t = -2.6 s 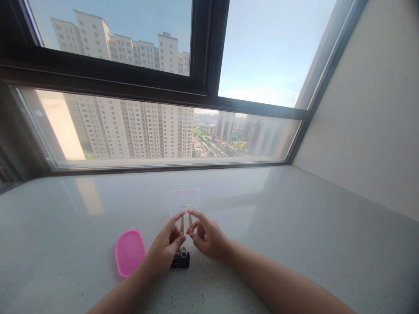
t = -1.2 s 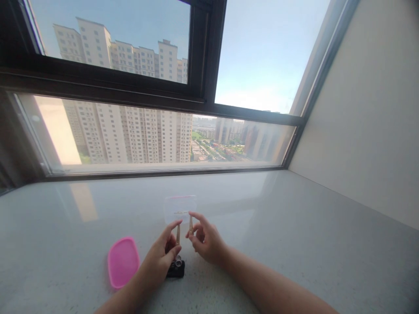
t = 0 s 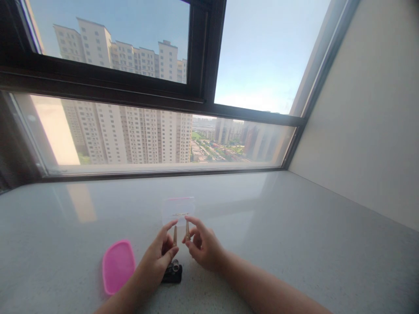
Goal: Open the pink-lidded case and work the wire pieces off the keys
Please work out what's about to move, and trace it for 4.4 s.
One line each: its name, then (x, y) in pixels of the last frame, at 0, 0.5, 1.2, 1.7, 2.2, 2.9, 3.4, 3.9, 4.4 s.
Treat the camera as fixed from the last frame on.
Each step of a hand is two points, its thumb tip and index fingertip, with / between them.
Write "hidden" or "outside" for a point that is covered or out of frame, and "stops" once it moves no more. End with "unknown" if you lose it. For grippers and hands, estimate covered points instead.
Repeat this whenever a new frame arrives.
beige-gold hair clip: (175, 235) (174, 234) (172, 226) stops
left hand: (178, 244)/(177, 222) (177, 241)/(176, 220) (174, 236)/(177, 230) (176, 238)/(179, 236) (175, 238)/(178, 237) (176, 237)/(180, 233) stops
right hand: (189, 245)/(185, 219) (188, 250)/(184, 221) (186, 239)/(180, 231) (185, 238)/(181, 237) (184, 239)/(181, 239) (183, 239)/(181, 239) (183, 240)/(180, 240) (182, 242)/(180, 241) (181, 244)/(180, 241)

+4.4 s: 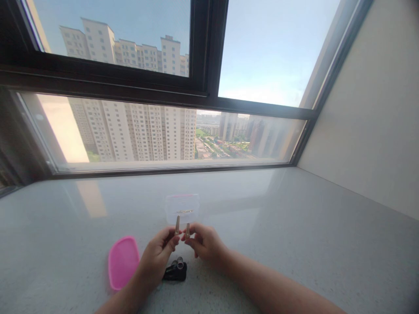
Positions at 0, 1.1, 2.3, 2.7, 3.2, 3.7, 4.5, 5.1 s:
left hand: (180, 236)/(184, 232) (180, 236)/(183, 234) (180, 236)/(184, 234) (181, 236)/(184, 236) (182, 238)/(185, 237) (184, 240)/(187, 234) (180, 237)/(182, 230) (181, 237)/(179, 218)
right hand: (185, 241)/(184, 239) (188, 237)/(184, 228) (186, 238)/(182, 239) (185, 242)/(180, 240) (183, 246)/(179, 227) (182, 252)/(180, 226) (184, 247)/(183, 219) (183, 249)/(183, 224)

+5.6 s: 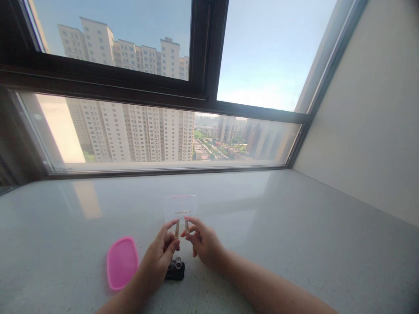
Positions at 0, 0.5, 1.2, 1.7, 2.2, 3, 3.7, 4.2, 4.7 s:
beige-gold hair clip: (177, 230) (172, 229) (166, 227) (167, 227) (171, 228) (170, 229) (167, 227) stops
beige-gold hair clip: (187, 228) (198, 216) (200, 213) (189, 232) (199, 217) (188, 228) (180, 241) (197, 218) (196, 217)
left hand: (178, 238)/(178, 223) (176, 236)/(177, 235) (172, 233)/(172, 235) (173, 233)/(173, 236) (172, 234)/(174, 238) (174, 236)/(174, 239) (171, 234)/(173, 234) stops
right hand: (188, 237)/(184, 220) (197, 224)/(193, 220) (199, 220)/(196, 217) (189, 235)/(188, 233) (197, 223)/(194, 223) (189, 233)/(185, 234) (183, 243)/(178, 244) (196, 226)/(193, 226) (196, 226)/(192, 225)

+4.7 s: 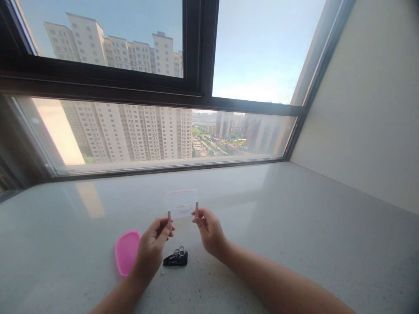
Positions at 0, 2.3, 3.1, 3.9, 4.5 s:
beige-gold hair clip: (169, 218) (154, 241) (171, 218) (175, 218) (175, 219)
beige-gold hair clip: (196, 209) (192, 215) (189, 219) (191, 219) (184, 225)
left hand: (173, 225)/(174, 224) (155, 237)/(162, 247) (172, 221)/(172, 228) (176, 223)/(177, 225) (179, 223)/(175, 216)
right hand: (196, 218)/(192, 217) (191, 225)/(188, 220) (189, 228)/(186, 222) (190, 228)/(190, 213) (183, 239)/(181, 216)

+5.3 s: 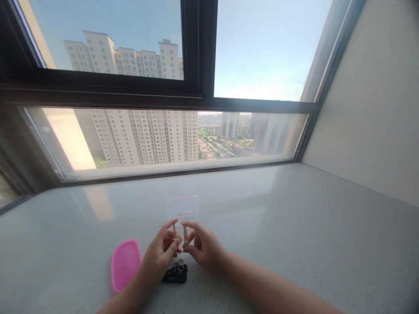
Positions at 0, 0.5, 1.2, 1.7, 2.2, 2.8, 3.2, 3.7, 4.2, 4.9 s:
left hand: (182, 237)/(179, 220) (183, 240)/(179, 221) (182, 241)/(178, 222) (183, 245)/(181, 222) (183, 245)/(180, 223) (184, 245)/(182, 224) (181, 245)/(180, 223) (181, 244)/(181, 223) stops

